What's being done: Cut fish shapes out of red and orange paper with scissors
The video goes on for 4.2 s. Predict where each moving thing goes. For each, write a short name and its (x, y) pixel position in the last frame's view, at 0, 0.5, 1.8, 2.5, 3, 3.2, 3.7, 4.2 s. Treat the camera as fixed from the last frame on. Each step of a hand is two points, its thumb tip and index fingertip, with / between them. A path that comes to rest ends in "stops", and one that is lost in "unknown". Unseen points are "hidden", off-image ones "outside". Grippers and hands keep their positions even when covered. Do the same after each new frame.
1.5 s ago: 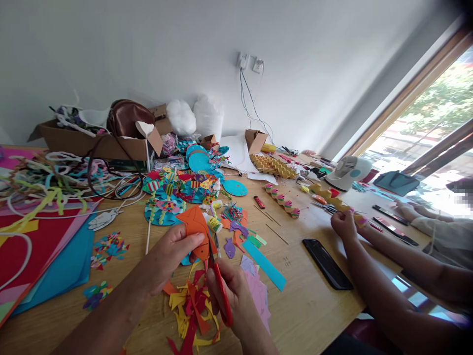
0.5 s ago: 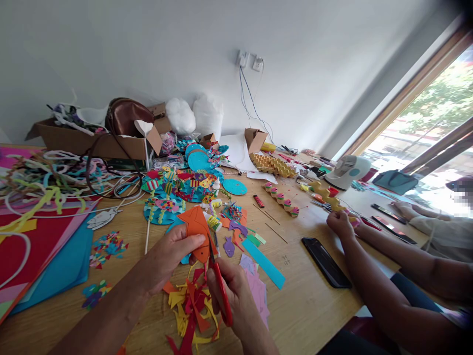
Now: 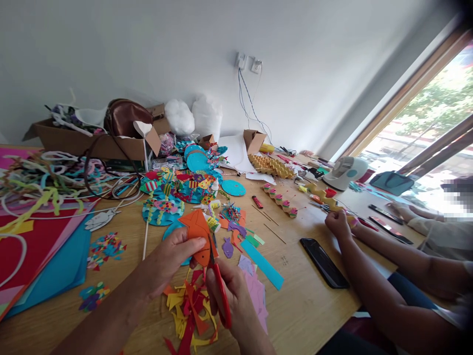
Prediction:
orange paper fish with red layer: (198, 235) (198, 237) (198, 242) (200, 245) (201, 247) stops
left hand: (210, 239)/(203, 252) (207, 233)/(204, 241) (210, 243)/(211, 249) (213, 243)/(200, 252) (217, 243)/(219, 246) (214, 243)/(214, 246) (216, 241)/(211, 247) (215, 242)/(210, 249)
right hand: (202, 267)/(211, 288) (202, 265)/(210, 290) (204, 268)/(217, 292) (204, 271)/(213, 294) (204, 272)/(219, 296) (205, 272)/(219, 295) (206, 269)/(213, 293) (205, 269)/(218, 296)

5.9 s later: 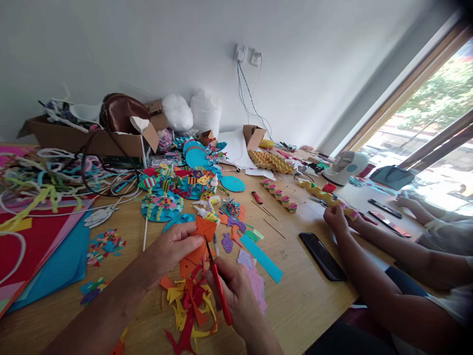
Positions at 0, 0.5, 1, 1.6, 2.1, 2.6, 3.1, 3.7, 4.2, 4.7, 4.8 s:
red-handled scissors: (215, 272) (215, 271) (216, 271) (216, 271) (214, 274) (215, 276) (217, 284) (217, 280) (216, 279) stops
orange paper fish with red layer: (197, 249) (198, 250) (199, 250) (199, 251) (194, 254) (202, 252) (209, 249) (212, 247) (216, 248) stops
left hand: (210, 240)/(214, 240) (209, 234)/(213, 235) (210, 235)/(216, 236) (212, 236)/(216, 238) (206, 231)/(205, 237) (210, 231)/(209, 232) (206, 232)/(202, 239) (206, 231)/(200, 243) stops
right hand: (204, 269)/(218, 290) (206, 268)/(217, 288) (206, 268)/(217, 288) (205, 268)/(216, 288) (202, 271)/(212, 292) (203, 260)/(199, 282) (200, 256)/(197, 281) (203, 254)/(199, 279) (200, 256)/(202, 284) unknown

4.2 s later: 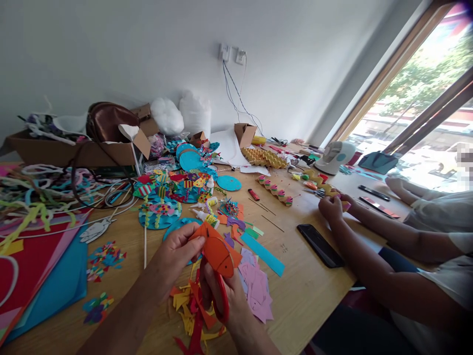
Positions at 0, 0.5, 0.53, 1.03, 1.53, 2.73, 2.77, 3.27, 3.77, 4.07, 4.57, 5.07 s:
red-handled scissors: (220, 281) (219, 279) (219, 278) (222, 284) (221, 284) hidden hidden hidden (226, 294) (218, 313) (242, 264) (201, 228)
orange paper fish with red layer: (217, 250) (217, 251) (218, 252) (216, 254) (218, 256) (218, 263) (218, 263) (222, 273) (213, 283) (194, 270) (179, 281) (170, 287)
left hand: (206, 237)/(202, 249) (206, 236)/(205, 249) (206, 235)/(204, 249) (208, 237)/(204, 251) (208, 238)/(208, 250) (210, 236)/(206, 253) (210, 236)/(206, 254) (213, 243)/(207, 260) (211, 249)/(200, 264) (191, 238)/(186, 249) (192, 246)/(183, 254) (187, 253)/(178, 261)

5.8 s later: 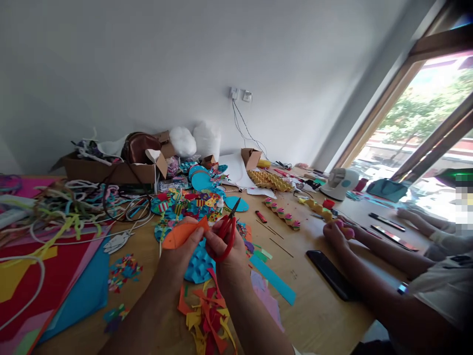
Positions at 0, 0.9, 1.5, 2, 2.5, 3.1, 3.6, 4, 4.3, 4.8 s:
red-handled scissors: (230, 225) (224, 238) (214, 265) (215, 266) (215, 266) (216, 266) (217, 266) (217, 267) (218, 268) (221, 271)
right hand: (207, 231)/(216, 229) (209, 240)/(212, 250) (201, 259)/(209, 283) (202, 261)/(214, 282) (203, 261)/(214, 282) (205, 261)/(215, 282) (206, 260)/(217, 283) (206, 263)/(219, 282) (208, 265)/(219, 286) (210, 266)/(218, 289)

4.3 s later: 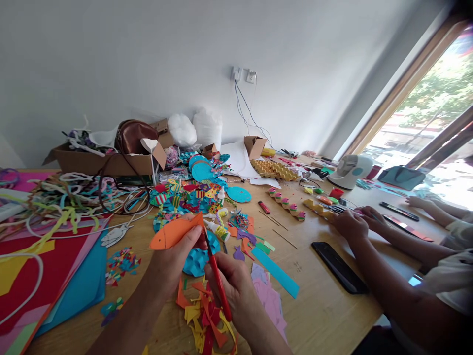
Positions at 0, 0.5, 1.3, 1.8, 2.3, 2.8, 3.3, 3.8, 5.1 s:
red-handled scissors: (214, 266) (217, 270) (217, 269) (218, 270) (220, 270) (223, 273) (225, 277) (225, 281) (226, 282)
orange paper fish with red layer: (176, 233) (179, 235) (182, 235) (183, 235) (184, 236) (186, 235) (187, 237) (189, 238) (192, 239)
left hand: (201, 225)/(201, 225) (203, 226)/(205, 231) (206, 227)/(206, 232) (206, 231)/(207, 234) (208, 230)/(209, 236) (211, 234)/(209, 239) (212, 239)/(212, 246) (212, 243)/(210, 255) (210, 246)/(207, 259)
right hand: (203, 263)/(216, 285) (205, 265)/(213, 288) (209, 265)/(220, 285) (209, 267)/(217, 288) (210, 266)/(218, 286) (211, 271)/(225, 292) (212, 274)/(224, 298) (215, 281)/(228, 301) (216, 282)/(231, 302)

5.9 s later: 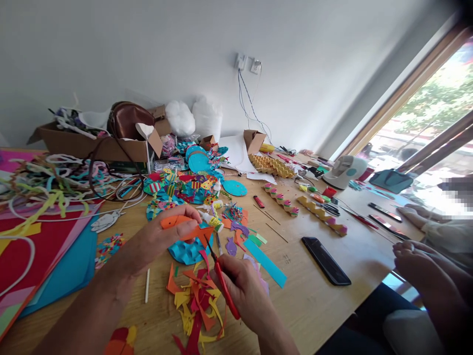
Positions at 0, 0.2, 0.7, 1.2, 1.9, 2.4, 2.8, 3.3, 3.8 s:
red-handled scissors: (219, 270) (218, 269) (227, 258) (227, 259) (220, 266) (222, 268) (224, 271) stops
orange paper fish with red layer: (186, 227) (186, 226) (205, 228) (206, 247) (202, 257) (204, 259) (205, 261) stops
left hand: (199, 224)/(200, 227) (201, 224)/(196, 226) (214, 228)/(209, 218) (210, 227)/(213, 229) (212, 231)/(208, 241) (214, 231)/(210, 242) (215, 233)/(211, 244) stops
right hand: (209, 268)/(224, 286) (209, 267)/(222, 285) (220, 252)/(218, 275) (220, 253)/(215, 277) (212, 260)/(209, 283) (214, 261)/(211, 287) (215, 264)/(212, 289) stops

